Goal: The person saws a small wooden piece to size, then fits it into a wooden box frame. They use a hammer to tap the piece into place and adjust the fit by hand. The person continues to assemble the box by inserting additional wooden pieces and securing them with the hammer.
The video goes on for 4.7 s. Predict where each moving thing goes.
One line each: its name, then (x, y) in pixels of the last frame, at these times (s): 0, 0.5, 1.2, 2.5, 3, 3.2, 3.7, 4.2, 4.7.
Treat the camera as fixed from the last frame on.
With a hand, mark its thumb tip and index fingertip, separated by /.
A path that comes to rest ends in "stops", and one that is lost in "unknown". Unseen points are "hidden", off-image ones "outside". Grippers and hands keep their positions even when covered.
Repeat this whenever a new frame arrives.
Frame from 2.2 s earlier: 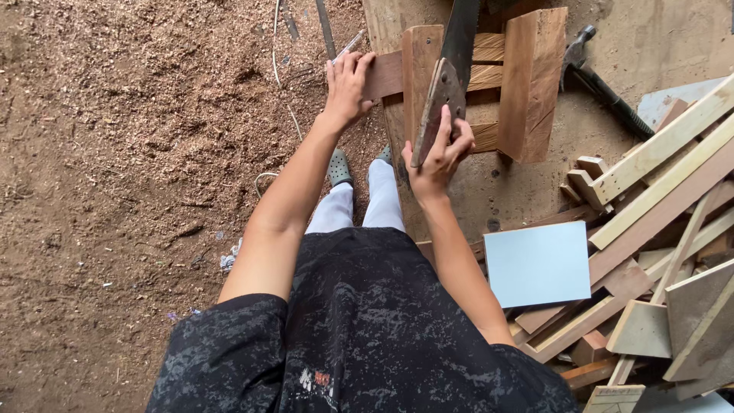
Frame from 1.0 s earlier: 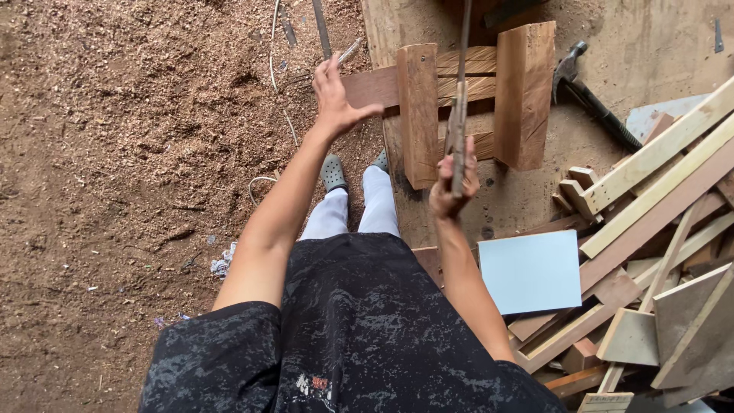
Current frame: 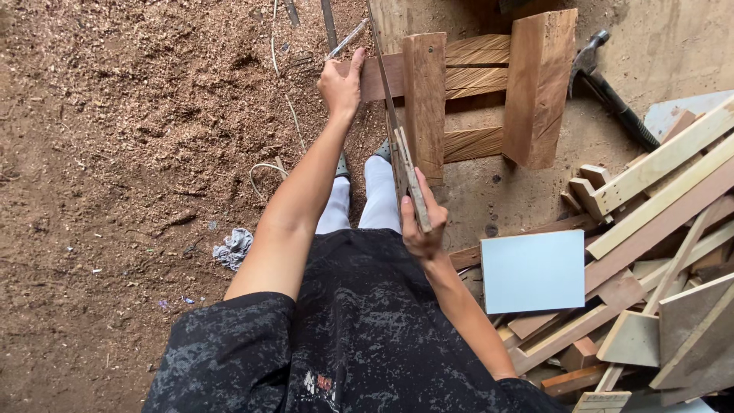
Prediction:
hand saw with wooden handle: (396, 128) (396, 125) (393, 124) (394, 126) (396, 134) (391, 106) (389, 102) (389, 94) (387, 105)
right hand: (409, 195)/(418, 167) (405, 191)/(405, 208) (399, 198)/(401, 216) (402, 192)/(403, 211) (405, 203)/(406, 217) (395, 175)/(398, 195) (398, 171)/(397, 188) (397, 160)/(396, 174) (395, 169)/(394, 187)

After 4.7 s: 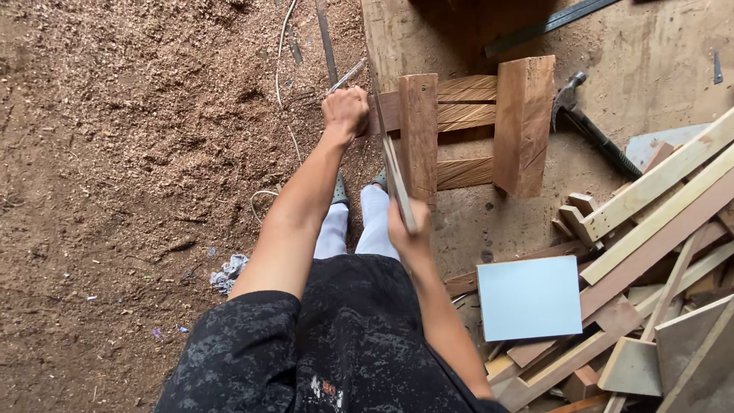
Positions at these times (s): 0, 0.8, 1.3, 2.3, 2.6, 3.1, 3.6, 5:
hand saw with wooden handle: (385, 138) (403, 198) (402, 207) (402, 194) (390, 144) (396, 143) (390, 159) (399, 206)
left hand: (359, 88)/(356, 110) (357, 87)/(355, 110) (358, 91)/(356, 112) (358, 92)/(356, 111) (361, 83)/(357, 103) (364, 148)/(351, 101) (366, 144)/(356, 99) (360, 132)/(356, 101)
right hand: (392, 197)/(392, 214) (410, 262)/(410, 275) (410, 271)/(409, 285) (408, 260)/(407, 272) (396, 212)/(397, 229) (400, 206)/(420, 191) (397, 218)/(397, 221) (406, 265)/(404, 273)

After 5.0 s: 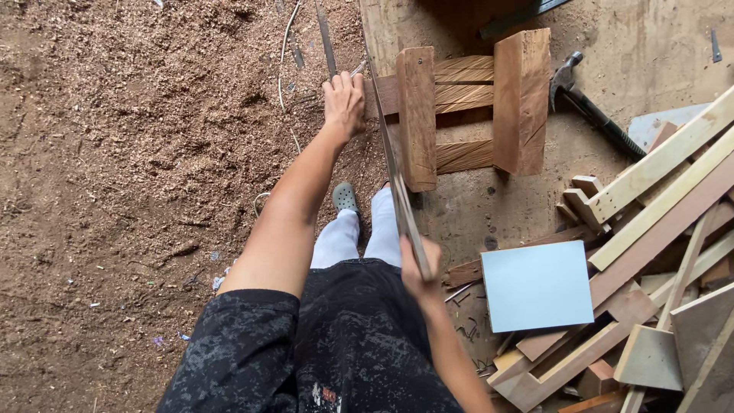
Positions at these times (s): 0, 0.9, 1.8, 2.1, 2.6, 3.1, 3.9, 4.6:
hand saw with wooden handle: (396, 178) (385, 117) (381, 123) (407, 198) (401, 195) (399, 191) (386, 118) (394, 156)
right hand: (404, 237)/(402, 248) (393, 175)/(397, 190) (388, 179)/(392, 193) (415, 256)/(416, 268) (411, 256)/(411, 268) (410, 255)/(405, 253) (395, 177)/(393, 192) (401, 214)/(399, 230)

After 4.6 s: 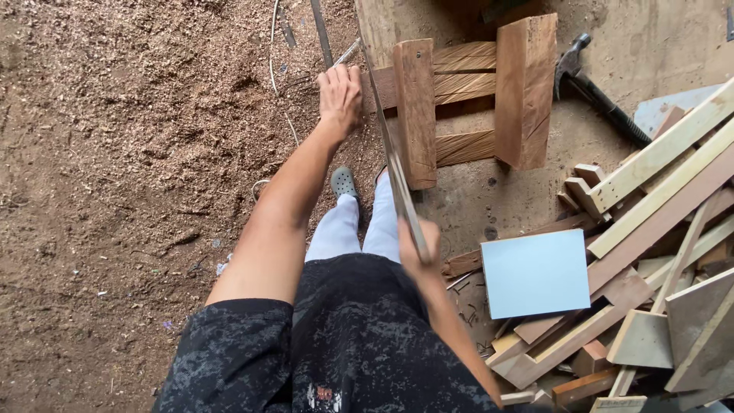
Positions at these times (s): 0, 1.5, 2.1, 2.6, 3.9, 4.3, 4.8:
hand saw with wooden handle: (392, 157) (383, 111) (376, 105) (382, 112) (404, 224) (381, 117) (407, 217)
left hand: (350, 98)/(348, 75) (348, 104)/(347, 80) (349, 106)/(346, 83) (358, 117)/(347, 82) (350, 107)/(347, 80) (350, 105)/(347, 78) (350, 88)/(344, 73)
right hand: (401, 217)/(400, 232) (396, 173)/(397, 188) (388, 161)/(388, 175) (392, 167)/(394, 180) (410, 279)/(409, 286) (388, 175)/(387, 187) (413, 272)/(414, 283)

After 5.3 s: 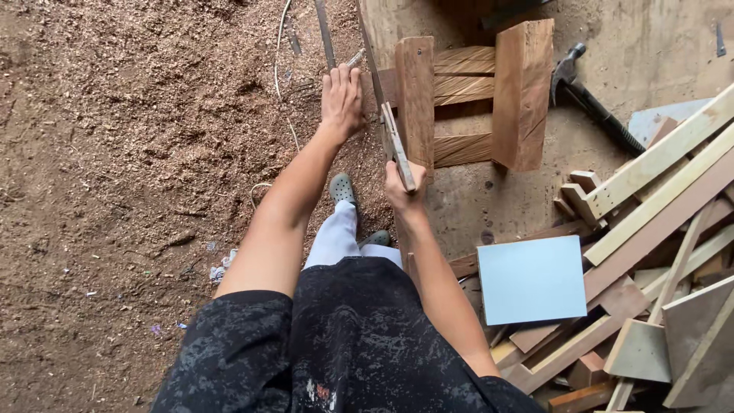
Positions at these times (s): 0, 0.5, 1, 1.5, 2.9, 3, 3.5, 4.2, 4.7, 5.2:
hand saw with wooden handle: (385, 107) (403, 192) (380, 103) (392, 152) (389, 149) (399, 197) (378, 84) (403, 196) (379, 98) (382, 99)
left hand: (353, 115)/(349, 75) (344, 98)/(351, 68) (343, 105)/(351, 73) (342, 99)/(352, 76) (345, 102)/(351, 77) (347, 106)/(353, 76) (343, 105)/(352, 74) (345, 112)/(351, 74) (346, 105)/(350, 73) (345, 101)/(351, 71)
right hand: (393, 162)/(393, 178) (414, 255)/(413, 270) (384, 158)/(383, 176) (400, 206)/(399, 222) (394, 207)/(393, 222) (405, 260)/(410, 278) (382, 138)/(380, 153) (410, 261)/(412, 276) (384, 156)/(384, 175) (391, 155)/(392, 170)

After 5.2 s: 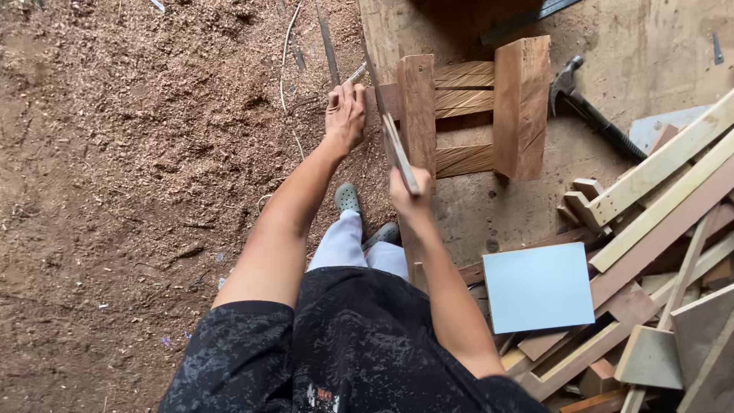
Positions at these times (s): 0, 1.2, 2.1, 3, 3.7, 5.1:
hand saw with wooden handle: (385, 116) (386, 129) (383, 108) (407, 198) (388, 118) (399, 200)
small reddish wooden slat: (373, 104) (373, 105) (374, 106) (370, 96) (370, 96) (371, 127)
left hand: (349, 117)/(355, 88) (348, 123)/(355, 95) (350, 116)/(354, 86) (347, 112)/(351, 77) (344, 110)/(353, 81) (346, 140)/(355, 111)
right hand: (395, 169)/(396, 183) (391, 189)/(391, 201) (380, 163)/(388, 175) (424, 254)/(426, 268) (399, 173)/(402, 189) (410, 264)/(409, 274)

